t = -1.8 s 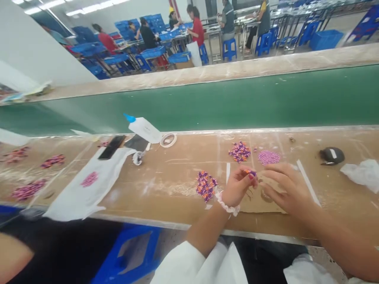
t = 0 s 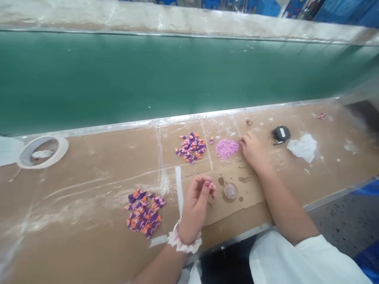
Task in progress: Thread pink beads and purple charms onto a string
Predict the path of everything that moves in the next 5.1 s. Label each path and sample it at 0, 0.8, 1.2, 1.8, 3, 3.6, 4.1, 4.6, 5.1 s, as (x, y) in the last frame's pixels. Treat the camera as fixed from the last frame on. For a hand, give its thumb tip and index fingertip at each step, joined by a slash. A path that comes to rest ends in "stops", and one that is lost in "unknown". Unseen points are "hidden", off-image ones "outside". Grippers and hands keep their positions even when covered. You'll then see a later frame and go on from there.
purple and orange charm: (210, 185) (221, 188) (224, 195) (224, 196) (215, 189) (209, 184) (213, 187) (218, 192) (216, 192)
left hand: (209, 182)/(210, 183) (223, 188)/(223, 190) (225, 194)/(227, 197) (223, 197)/(225, 201) (215, 192)/(219, 185) (215, 185)/(216, 182) (218, 184)/(216, 190) (220, 189)/(221, 193) (221, 191)/(221, 194)
right hand: (241, 141)/(237, 144) (237, 170)/(237, 175) (229, 190)/(228, 195) (228, 197)/(230, 198) (236, 190)/(234, 188) (235, 197)/(224, 190) (231, 193)/(233, 190) (228, 194)/(234, 197) (229, 197)/(234, 202)

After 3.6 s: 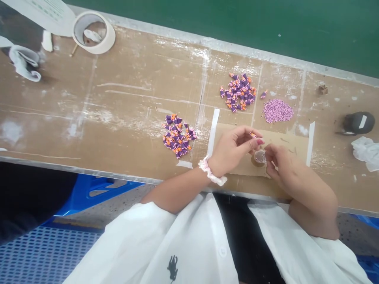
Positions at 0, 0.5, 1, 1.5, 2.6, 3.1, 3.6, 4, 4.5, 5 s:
purple and orange charm: (255, 136) (259, 141) (263, 147) (261, 148) hidden hidden hidden hidden hidden hidden
left hand: (268, 139)/(260, 139) (271, 140)/(258, 146) (274, 145)/(261, 151) (276, 147)/(261, 152) (244, 113)/(245, 112) (250, 124)/(252, 124) (273, 147)/(266, 148) (273, 148)/(263, 150) (272, 148)/(266, 149) (274, 150)/(268, 154)
right hand: (268, 163)/(262, 152) (272, 156)/(286, 152) (268, 156)/(280, 161) (268, 159)/(278, 166) (267, 120)/(263, 118) (267, 117)/(264, 119) (268, 146)/(268, 148) (270, 146)/(269, 148) (269, 147)/(269, 148) (275, 155)/(283, 155)

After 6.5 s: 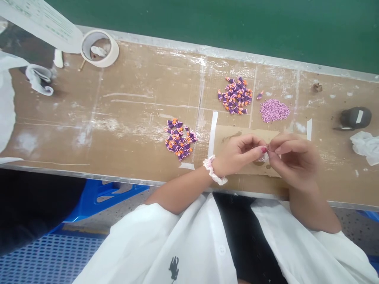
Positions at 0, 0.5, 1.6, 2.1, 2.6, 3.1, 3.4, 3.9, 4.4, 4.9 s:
purple and orange charm: hidden hidden hidden (222, 139) (258, 121) (264, 136) (271, 148) (273, 148) (273, 150) (274, 152)
left hand: (272, 150)/(264, 151) (267, 152)/(263, 155) (194, 145)/(192, 143) (220, 140)/(220, 143) (256, 121)/(255, 122) (260, 136)/(260, 132) (271, 147)/(265, 141) (273, 146)/(266, 143) (270, 147)/(268, 149) (275, 147)/(266, 148)
right hand: (267, 154)/(277, 158) (266, 154)/(276, 154) (278, 146)/(281, 147) (279, 149)/(280, 144) (271, 156)/(271, 156) (278, 153)/(285, 150) (282, 151)/(301, 157) (278, 154)/(292, 162) (275, 157)/(287, 165) (274, 158)/(285, 168)

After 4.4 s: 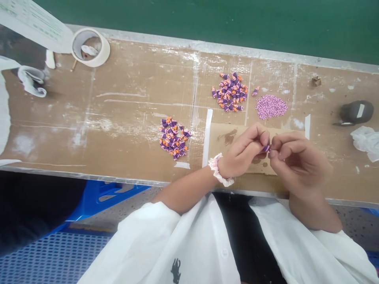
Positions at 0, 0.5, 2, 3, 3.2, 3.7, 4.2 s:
purple and orange charm: (266, 148) (268, 151) (275, 146) hidden hidden hidden hidden
thin needle: hidden hidden hidden (291, 109) (282, 115) (284, 115) hidden
left hand: (264, 145)/(261, 147) (268, 145)/(260, 146) (280, 151)/(276, 151) (244, 96)/(239, 104) (238, 93)/(233, 94) (258, 113)/(253, 115) (265, 124)/(262, 125)
right hand: (270, 155)/(281, 164) (269, 156)/(278, 167) (271, 158)/(286, 151) (294, 114)/(292, 111) (284, 119)/(282, 117) (286, 118)/(284, 118) (283, 117)/(281, 119)

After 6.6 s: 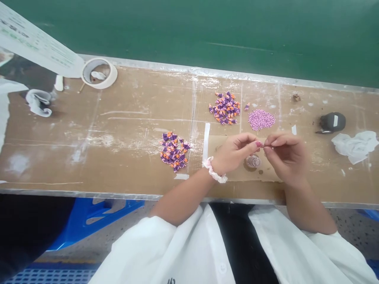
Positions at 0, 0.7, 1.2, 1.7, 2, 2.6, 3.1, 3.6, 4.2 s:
purple and orange charm: hidden hidden hidden hidden hidden hidden (220, 131) (248, 138) (259, 150)
left hand: (265, 144)/(260, 150) (266, 146)/(262, 152) (265, 149)/(259, 153) (262, 149)/(256, 149) (182, 139)/(182, 144) (182, 139)/(183, 142) (219, 131)/(219, 134) (251, 138)/(246, 139) (264, 147)/(259, 150)
right hand: (264, 150)/(273, 148) (266, 150)/(274, 150) (265, 150)/(272, 150) (271, 152)/(278, 150) (274, 149)/(275, 151) (272, 149)/(277, 155) (268, 152)/(268, 152) (259, 165)/(259, 167) (272, 153)/(285, 156)

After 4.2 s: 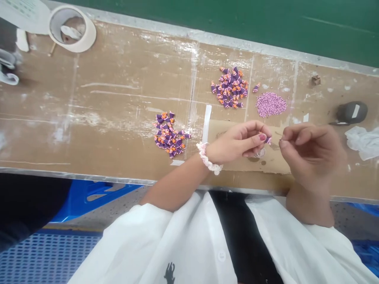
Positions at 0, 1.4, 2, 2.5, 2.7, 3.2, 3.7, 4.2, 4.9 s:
thin needle: hidden hidden hidden (285, 111) (278, 114) (284, 110) (283, 112) (281, 113) (276, 116)
left hand: (276, 136)/(268, 139) (278, 142)/(269, 143) (277, 146)/(266, 147) (249, 105)/(245, 82) (246, 109)/(245, 87) (248, 116)/(249, 106) (248, 117)/(250, 109) (258, 125)/(260, 123) (272, 126)/(264, 131)
right hand: (282, 144)/(299, 148) (276, 151)/(284, 159) (273, 153)/(281, 161) (288, 117)/(284, 115) (281, 117)/(277, 117) (286, 114)/(284, 114) (278, 117)/(277, 119) (284, 116)/(283, 117) (278, 121)/(277, 119)

